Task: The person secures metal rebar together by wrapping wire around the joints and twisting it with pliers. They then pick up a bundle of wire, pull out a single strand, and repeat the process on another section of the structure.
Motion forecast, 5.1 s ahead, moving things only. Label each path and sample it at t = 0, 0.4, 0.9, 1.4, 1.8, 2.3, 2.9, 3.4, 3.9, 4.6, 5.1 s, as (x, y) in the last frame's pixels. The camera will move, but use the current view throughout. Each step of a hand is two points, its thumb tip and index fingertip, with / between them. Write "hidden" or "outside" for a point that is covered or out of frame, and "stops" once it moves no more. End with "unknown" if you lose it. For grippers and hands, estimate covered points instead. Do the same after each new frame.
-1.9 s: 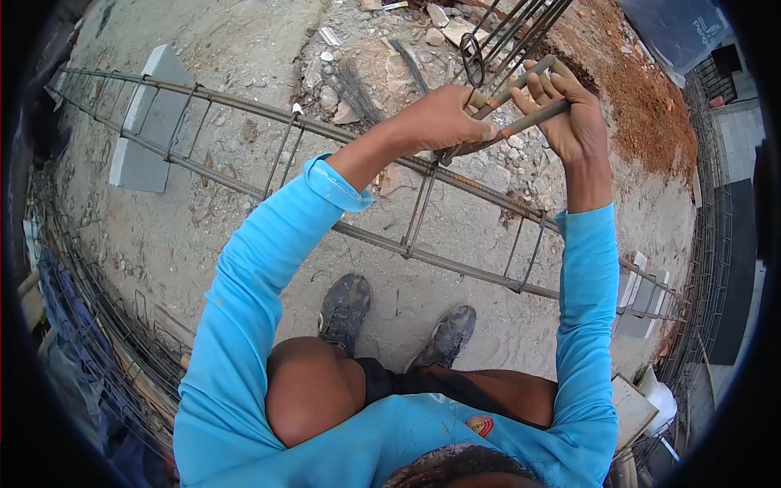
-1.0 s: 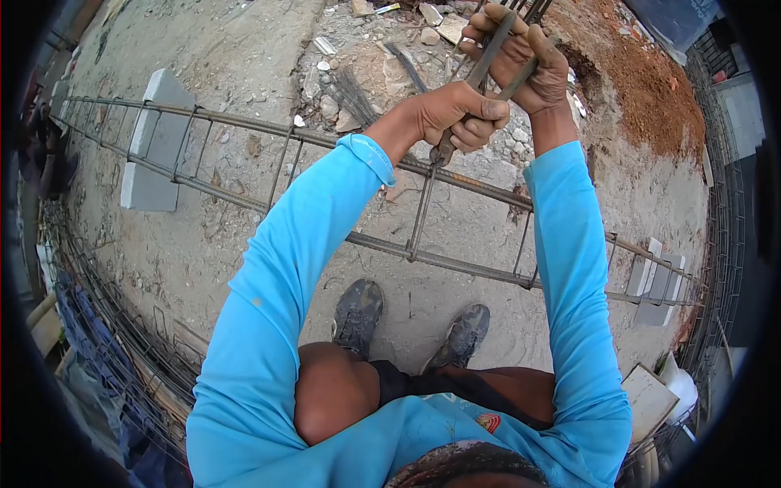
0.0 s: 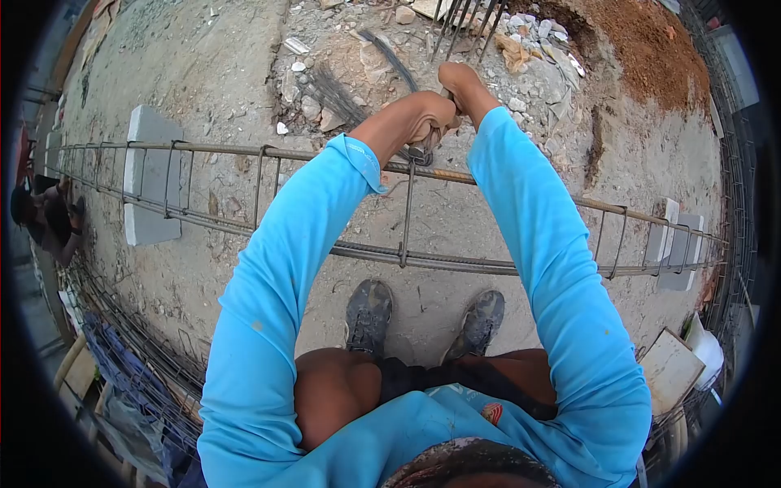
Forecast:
long-handled steel pliers with orange marks: (437, 120) (435, 99) (447, 96) (439, 90) (442, 89) (441, 93) (420, 101) (420, 117) (414, 122) (437, 68) (465, 64)
left hand: (458, 125)/(448, 128) (462, 92)/(453, 105) (463, 77)/(462, 93) (445, 69)/(452, 84) (443, 73)/(456, 96) (481, 97)/(461, 102) (444, 87)/(440, 92) (430, 96)/(428, 101) (422, 97)/(421, 104) (479, 69)/(454, 88) (493, 89)/(459, 72)
right hand: (441, 78)/(440, 84) (440, 27)/(439, 36) (490, 40)/(481, 44) (491, 38)/(482, 46) (486, 41)/(478, 50) (471, 30)/(461, 44) (414, 37)/(402, 49) (402, 65)/(393, 71) (396, 68)/(385, 73) outside/(432, 9) outside

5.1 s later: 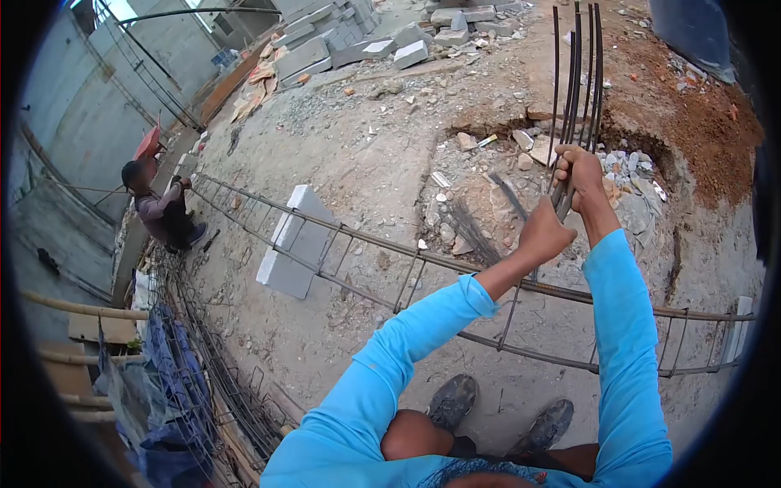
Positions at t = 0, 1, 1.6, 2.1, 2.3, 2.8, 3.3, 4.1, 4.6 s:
long-handled steel pliers with orange marks: (558, 207) (560, 202) (543, 218) (582, 224) (594, 260) (589, 306) (627, 335) (569, 330) (569, 330)
folded bundle of tie wire: hidden hidden (549, 190) (600, 188) (619, 225) (612, 271) (609, 294) (606, 312) (591, 257)
left hand: (574, 224)/(554, 213) (579, 225)/(562, 215) (561, 227)/(563, 227) (547, 229)/(571, 234) (556, 284)/(572, 289) (573, 320)/(569, 326) (542, 284)/(547, 287) (526, 267)/(532, 262) (545, 284)/(547, 272)
right hand: (563, 153)/(553, 146) (560, 145)/(552, 146) (539, 154)/(521, 150) (609, 124)/(591, 115) (643, 164)/(610, 154) (645, 233)/(626, 197) (729, 224)/(703, 199) (595, 268)/(593, 257) (594, 266)/(581, 250)

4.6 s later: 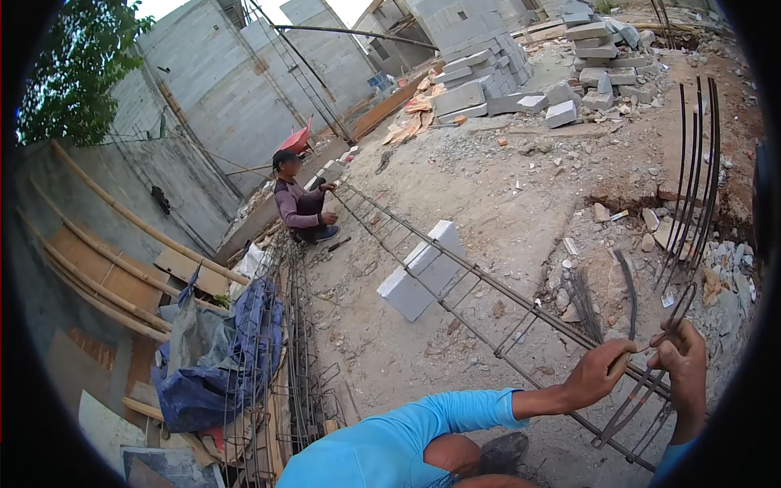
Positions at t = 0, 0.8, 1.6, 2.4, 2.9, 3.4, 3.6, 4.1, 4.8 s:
folded bundle of tie wire: (669, 335) (685, 328) (683, 325) (700, 327) (669, 405) (660, 411) (661, 414) (657, 416) (652, 427)
single strand of tie wire: (644, 349) (649, 348) (646, 372) (650, 350) (615, 356) (625, 349) (631, 354) (630, 358) (623, 357)
left hand: (627, 357)/(632, 346) (628, 349)/(636, 364) (623, 387)/(628, 400) (618, 372)/(617, 385) (602, 355)/(605, 361) (609, 339)/(620, 324) (611, 316)/(620, 286) (612, 318)/(625, 311) (605, 312)/(621, 319)
right hand: (667, 342)/(664, 330) (691, 321)/(685, 322) (684, 326)/(683, 308) (698, 339)/(703, 333) (685, 375)/(690, 350) (665, 367)/(660, 370) (663, 373)/(659, 377) (659, 372)/(654, 378) (647, 379)/(644, 375)

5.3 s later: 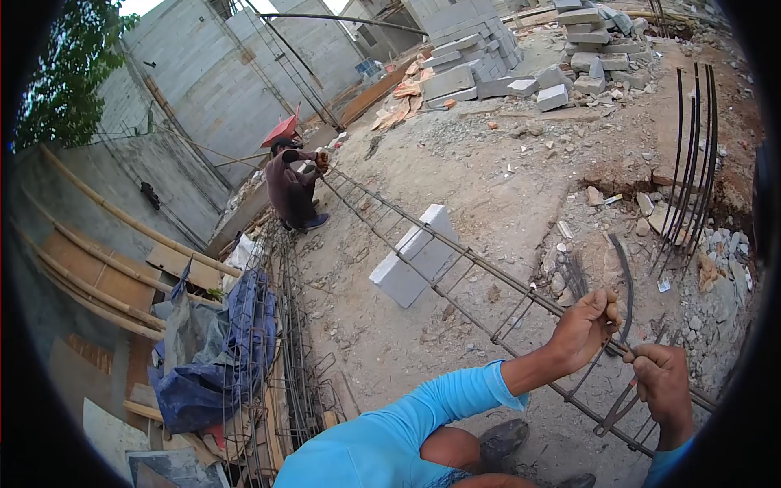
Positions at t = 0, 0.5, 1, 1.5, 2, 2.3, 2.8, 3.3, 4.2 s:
folded bundle of tie wire: (647, 412) (644, 408) (652, 385) (658, 362) (641, 384) (634, 379) (625, 408) (626, 415) hidden
single strand of tie wire: (617, 339) (627, 336) (628, 334) (628, 325) (605, 326) (610, 327) (608, 332) (602, 336) (594, 358)
left hand: (599, 292)/(614, 296) (616, 303)/(630, 302) (595, 297)/(609, 297) (583, 292)/(595, 290) (569, 271)/(585, 271) (570, 276)/(586, 274) (573, 277)/(588, 275) stops
right hand: (638, 363)/(630, 369) (639, 358)/(629, 363) (653, 346)/(651, 346) (644, 362)/(645, 358) (639, 394)/(647, 398) (627, 381)/(635, 368) (636, 362)/(629, 359) (632, 378)/(627, 375) (603, 418)/(612, 384)

